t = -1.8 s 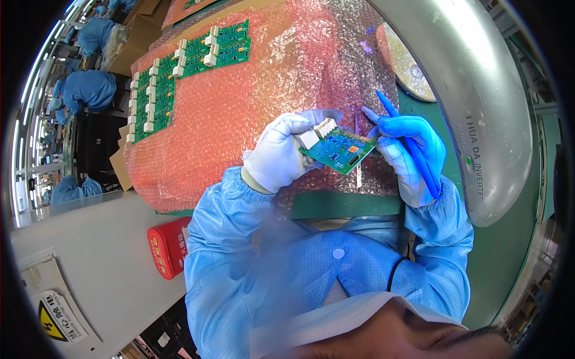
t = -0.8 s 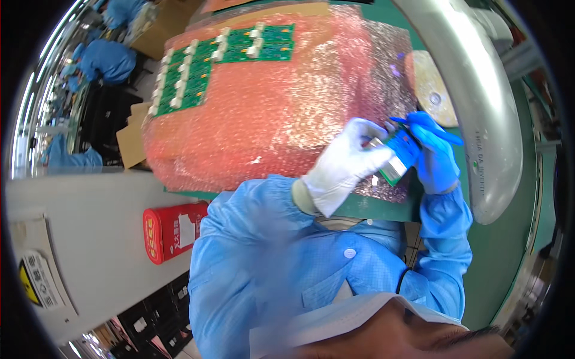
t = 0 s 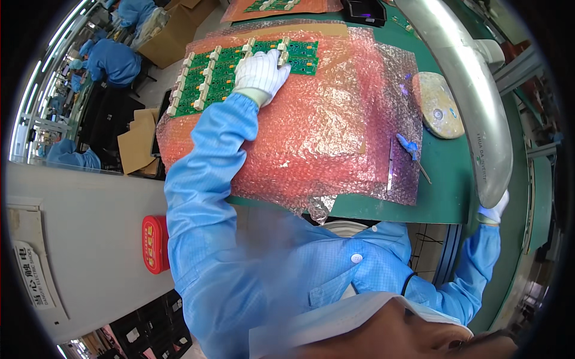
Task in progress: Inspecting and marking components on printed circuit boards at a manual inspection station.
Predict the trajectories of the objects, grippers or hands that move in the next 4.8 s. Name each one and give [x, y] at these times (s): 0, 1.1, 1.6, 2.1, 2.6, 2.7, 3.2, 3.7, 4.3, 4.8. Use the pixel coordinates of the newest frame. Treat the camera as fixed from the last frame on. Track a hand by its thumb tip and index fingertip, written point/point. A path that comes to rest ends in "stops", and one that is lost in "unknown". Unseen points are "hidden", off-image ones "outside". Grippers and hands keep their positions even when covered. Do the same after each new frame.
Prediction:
blue marker pen: hidden [389, 90] [347, 103] [384, 154] [402, 151] [409, 153] [443, 144] [440, 149] [442, 150] [447, 171]
green circuit board with white connectors: [300, 66] [333, 52] [278, 4] [358, 136] [377, 117] [388, 115] [404, 139] [387, 130] [390, 130] [392, 141]
green circuit board with white connectors: [256, 66] [266, 29] [208, 10] [287, 47] [365, 107] [347, 96] [332, 101] stops
pink bubble wrap sheet: [301, 130] [301, 130] [299, 119] [294, 118] stops
left hand: [280, 67]/[270, 60] [316, 39]/[308, 42] outside/[241, 1] [351, 119]/[349, 113] [365, 117]/[342, 111] [355, 102]/[331, 99] [394, 126]/[384, 111] [370, 114]/[387, 127] [369, 113]/[387, 125] [381, 144]/[378, 117]
right hand: [488, 171]/[493, 162] [367, 93]/[378, 73] [339, 111]/[347, 100] [371, 155]/[373, 142] [396, 140]/[397, 131] [402, 145]/[400, 135] [430, 136]/[433, 124] [428, 141]/[424, 127] [428, 143]/[428, 126] [442, 168]/[434, 147]

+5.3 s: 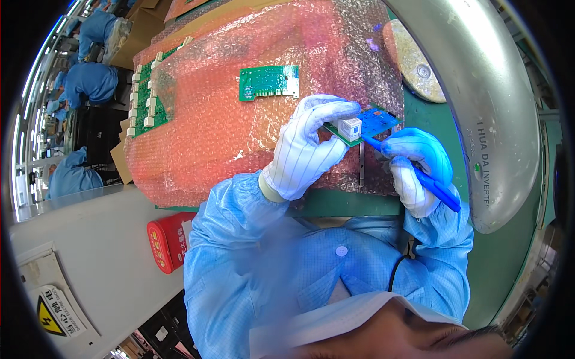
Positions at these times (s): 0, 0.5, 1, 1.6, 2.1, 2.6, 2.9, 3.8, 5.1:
blue marker pen: [413, 172] [428, 122] [421, 123] [436, 128] [438, 154] [436, 155] [450, 128] [534, 164] [380, 157]
green circuit board with white connectors: [362, 126] [356, 130] [352, 139] [353, 107] [358, 118] [359, 120] [359, 121] hidden hidden
green circuit board with white connectors: [269, 83] [269, 83] [269, 83] [269, 83] [269, 83] [269, 83] [269, 83] [271, 82] [317, 82]
left hand: [342, 137]/[350, 109] [335, 146]/[340, 113] [340, 156]/[330, 114] [333, 135]/[319, 77] [336, 145]/[333, 90] [338, 148]/[334, 93] [335, 142]/[333, 91] [251, 75]/[230, 76] [275, 82]/[280, 64]
right hand: [395, 157]/[388, 150] [409, 104]/[402, 90] [401, 113]/[394, 94] [414, 115]/[414, 89] [428, 125]/[413, 116] [433, 129]/[421, 120] [447, 109]/[427, 100] [527, 151]/[534, 145] [377, 162]/[370, 150]

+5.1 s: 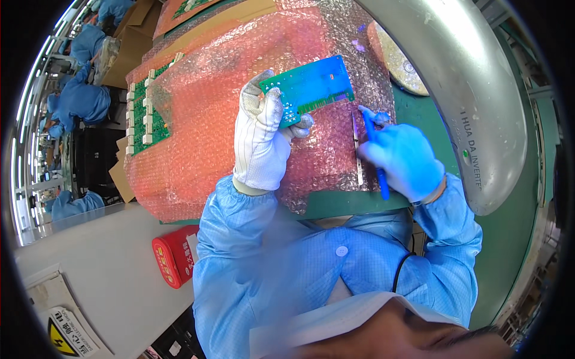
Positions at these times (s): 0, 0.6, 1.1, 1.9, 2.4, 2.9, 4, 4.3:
blue marker pen: [376, 154] [378, 149] [393, 107] [413, 154] [407, 150] [416, 150] [397, 175] [401, 170]
green circuit board with white connectors: [308, 89] [307, 93] [324, 101] [356, 127] [354, 129] [338, 110] [348, 125] [348, 126]
metal tweezers: [358, 153] [363, 157] [380, 124] [399, 153] [390, 145] [393, 141] [344, 162] [344, 162]
left hand: [270, 93]/[272, 74] [263, 90]/[274, 73] [278, 98]/[292, 76] [338, 130]/[327, 107] [339, 132]/[326, 110] [323, 116]/[313, 101] [330, 136]/[332, 112] [331, 136]/[334, 113]
right hand: [373, 159]/[365, 149] [370, 140]/[364, 130] [378, 103]/[380, 96] [377, 150]/[392, 147] [373, 147]/[386, 140] [377, 138]/[386, 133] [381, 168]/[379, 157] [388, 161]/[383, 148]

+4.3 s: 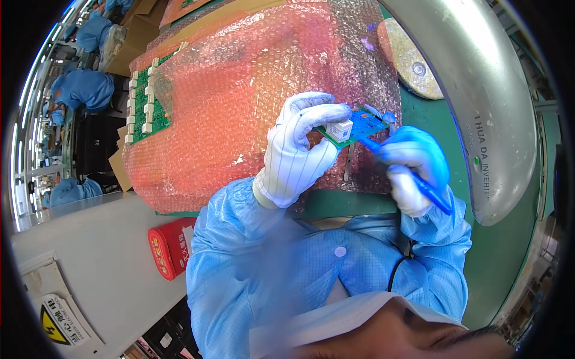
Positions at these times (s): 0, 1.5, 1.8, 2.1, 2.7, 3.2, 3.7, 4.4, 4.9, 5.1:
blue marker pen: [406, 175] [428, 122] [422, 134] [430, 161] [431, 156] [428, 123] hidden hidden hidden [465, 124]
green circuit board with white connectors: [354, 126] [355, 124] [344, 116] [349, 123] [350, 122] [357, 127] hidden hidden hidden hidden
green circuit board with white connectors: [169, 57] [169, 57] [169, 57] [169, 57] [169, 57] [169, 57] [169, 57] [180, 53] [187, 52] [190, 51]
left hand: [335, 135]/[340, 111] [335, 156]/[326, 99] [324, 137]/[306, 77] [327, 142]/[319, 93] [332, 145]/[323, 94] [330, 145]/[329, 95] [292, 195]/[288, 151] [164, 58]/[176, 41] [220, 50]/[212, 42] [218, 50]/[211, 44]
right hand: [394, 164]/[389, 150] [409, 114]/[408, 87] [406, 123]/[405, 99] [420, 138]/[413, 123] [417, 135]/[406, 124] [410, 112]/[406, 91] [505, 141]/[507, 128] [480, 146]/[489, 141] [483, 100]/[480, 91] [485, 88]/[482, 81]

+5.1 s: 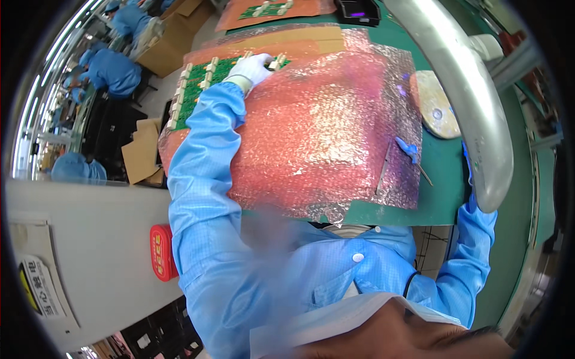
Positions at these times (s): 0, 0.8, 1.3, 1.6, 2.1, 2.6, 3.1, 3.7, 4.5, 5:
blue marker pen: [467, 160] [405, 129] [317, 63] [303, 41] [308, 51] [322, 26] [264, 126] [299, 147] [405, 149] [420, 158]
green circuit board with white connectors: [280, 62] [282, 61] [193, 34] [193, 45] [237, 122] [228, 130] [189, 137] [210, 135] [363, 142] [392, 127]
green circuit board with white connectors: [247, 61] [247, 62] [159, 30] [151, 60] [197, 156] [183, 166] [151, 182] [162, 169] [309, 146] [359, 113]
pink bubble wrap sheet: [305, 126] [305, 126] [290, 126] [292, 117] [294, 123] [302, 117] stops
left hand: [276, 68]/[268, 61] [278, 57]/[262, 56] [181, 36]/[191, 33] [173, 60]/[180, 54] [215, 146]/[224, 129] [199, 158]/[215, 140] [162, 173]/[171, 160] [179, 164]/[190, 150] [316, 152]/[297, 134] [367, 120]/[333, 121]
right hand: [485, 130]/[483, 124] [389, 128]/[393, 108] [305, 66]/[314, 58] [299, 35]/[305, 26] [305, 51]/[301, 42] [305, 27]/[319, 19] [256, 135]/[262, 117] [289, 169]/[286, 149] [373, 150]/[384, 138] [402, 141]/[412, 136]

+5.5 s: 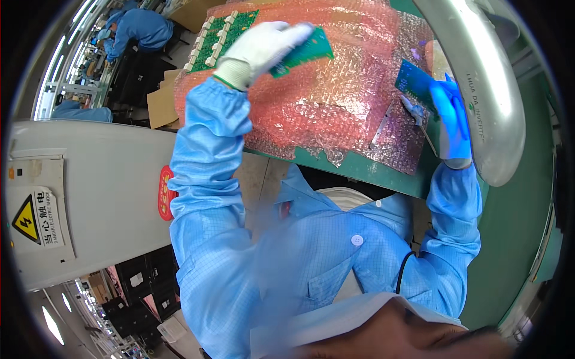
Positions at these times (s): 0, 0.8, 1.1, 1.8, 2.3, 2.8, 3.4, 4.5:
blue marker pen: [457, 106] [470, 114] [452, 103] [451, 109] [447, 99] [452, 142] [436, 146] [457, 118]
green circuit board with white connectors: [419, 86] [424, 98] [410, 99] [406, 102] [403, 96] [398, 104] [398, 107] [397, 88]
green circuit board with white connectors: [303, 51] [341, 63] stops
left hand: [307, 33]/[301, 38] [392, 74]/[407, 88] [376, 86]/[391, 85] [371, 79]/[391, 82] [368, 77]/[385, 81] [378, 107]/[385, 82] [379, 114]/[392, 90] [372, 87]/[376, 60]
right hand: [440, 93]/[438, 81] [446, 100]/[443, 93] [445, 96]/[433, 89] [440, 120]/[439, 107] [443, 105]/[438, 91] [441, 124]/[432, 112] [426, 138]/[425, 123] [442, 109]/[446, 94]

